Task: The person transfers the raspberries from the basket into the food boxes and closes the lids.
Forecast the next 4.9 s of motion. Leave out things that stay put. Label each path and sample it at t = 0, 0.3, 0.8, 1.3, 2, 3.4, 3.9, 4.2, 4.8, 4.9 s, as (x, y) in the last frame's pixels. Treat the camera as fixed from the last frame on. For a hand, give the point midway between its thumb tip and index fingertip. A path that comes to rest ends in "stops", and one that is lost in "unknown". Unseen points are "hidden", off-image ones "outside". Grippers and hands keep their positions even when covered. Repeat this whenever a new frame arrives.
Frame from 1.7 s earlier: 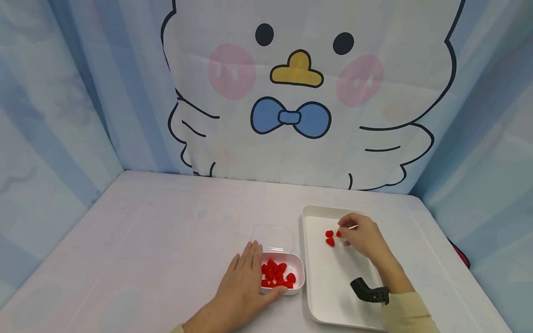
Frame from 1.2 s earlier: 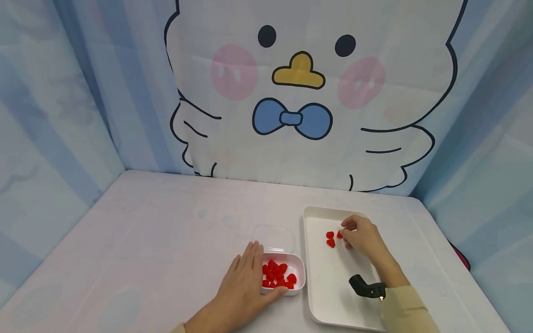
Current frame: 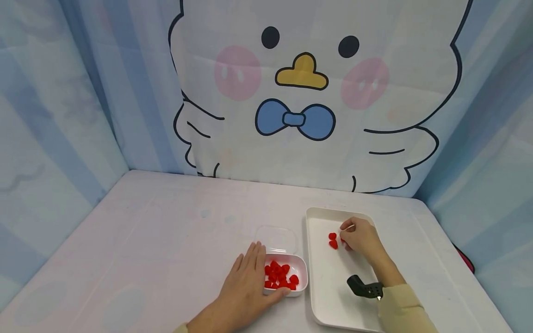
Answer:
red raspberry: (343, 240) (343, 240) (342, 240) (339, 242) (329, 246) (299, 262) (294, 266) stops
right hand: (342, 231) (343, 232) (343, 233) (338, 235) (329, 239) (298, 254) (293, 260) (293, 259) (301, 251) (303, 248)

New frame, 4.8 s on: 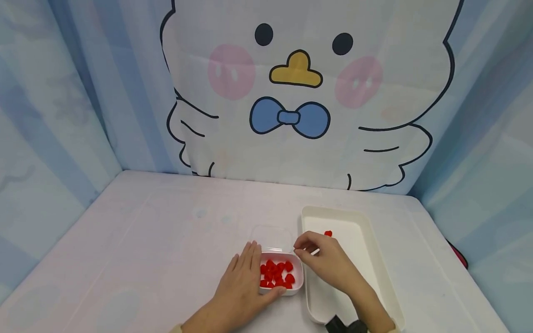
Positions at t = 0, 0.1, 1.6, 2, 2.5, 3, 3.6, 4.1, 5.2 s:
red raspberry: (329, 242) (329, 242) (329, 242) (329, 242) (328, 243) (328, 244) (326, 245) (321, 246) (307, 252)
right hand: (296, 249) (298, 247) (334, 231) (335, 235) (331, 236) (329, 238) (327, 240) (322, 242) (308, 246)

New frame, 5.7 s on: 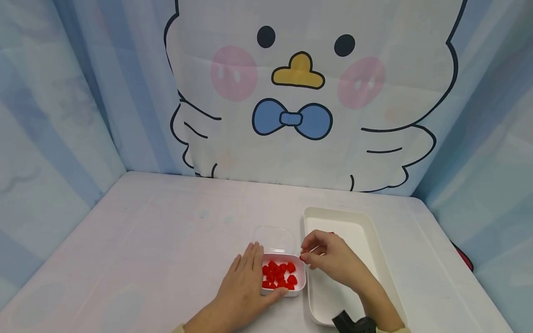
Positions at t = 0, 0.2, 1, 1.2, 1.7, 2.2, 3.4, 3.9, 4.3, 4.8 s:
red raspberry: (302, 258) (301, 259) (290, 266) (289, 270) (289, 274) (289, 274) hidden hidden hidden hidden
right hand: (303, 250) (300, 251) (291, 260) (290, 261) (293, 259) (302, 249) (333, 234) (335, 230) (331, 230) (329, 232)

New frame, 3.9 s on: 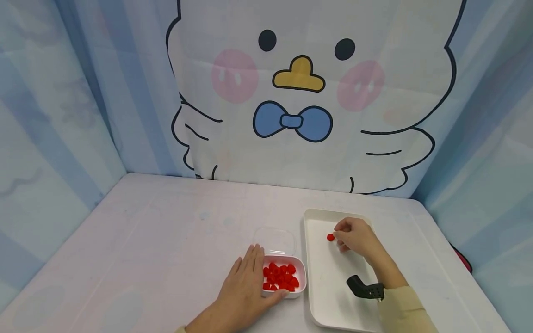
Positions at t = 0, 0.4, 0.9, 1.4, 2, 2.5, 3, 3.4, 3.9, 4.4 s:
red raspberry: (331, 238) (331, 238) (330, 239) (331, 242) (332, 244) (329, 243) (322, 245) (315, 252) (303, 257) (294, 265)
right hand: (336, 231) (331, 231) (329, 233) (330, 233) (332, 236) (329, 237) (322, 241) (315, 247) (302, 252) (293, 258)

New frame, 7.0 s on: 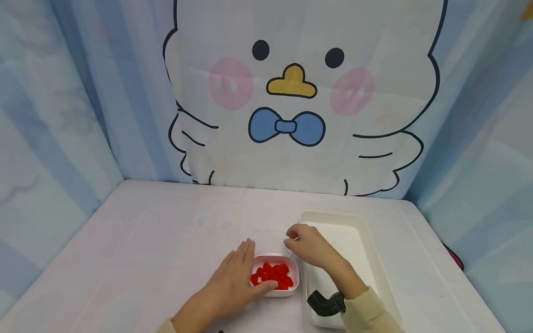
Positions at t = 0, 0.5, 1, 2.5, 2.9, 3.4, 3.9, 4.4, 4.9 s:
clear plastic lid: (270, 243) (270, 243) (268, 243) (266, 232) (269, 235) (272, 240) (273, 244) (274, 262) (275, 271)
left hand: (268, 262) (262, 241) (260, 237) (248, 222) (252, 226) (255, 231) (257, 246) (258, 263) (263, 276)
right hand: (287, 240) (281, 241) (277, 247) (286, 222) (285, 222) (290, 228) (293, 243) (295, 262) (297, 278)

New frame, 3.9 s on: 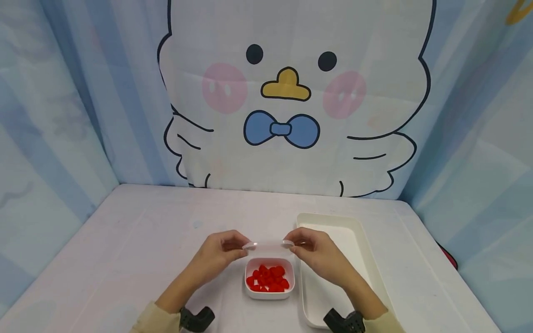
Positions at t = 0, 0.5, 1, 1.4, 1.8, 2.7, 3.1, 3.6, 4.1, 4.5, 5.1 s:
clear plastic lid: (268, 246) (269, 264) (270, 272) (270, 275) (271, 275) (271, 277) stops
left hand: (252, 248) (253, 265) (258, 278) (265, 277) (273, 273) (271, 275) (272, 276) (271, 274) (271, 276) stops
right hand: (288, 244) (290, 263) (292, 280) (281, 279) (274, 273) stops

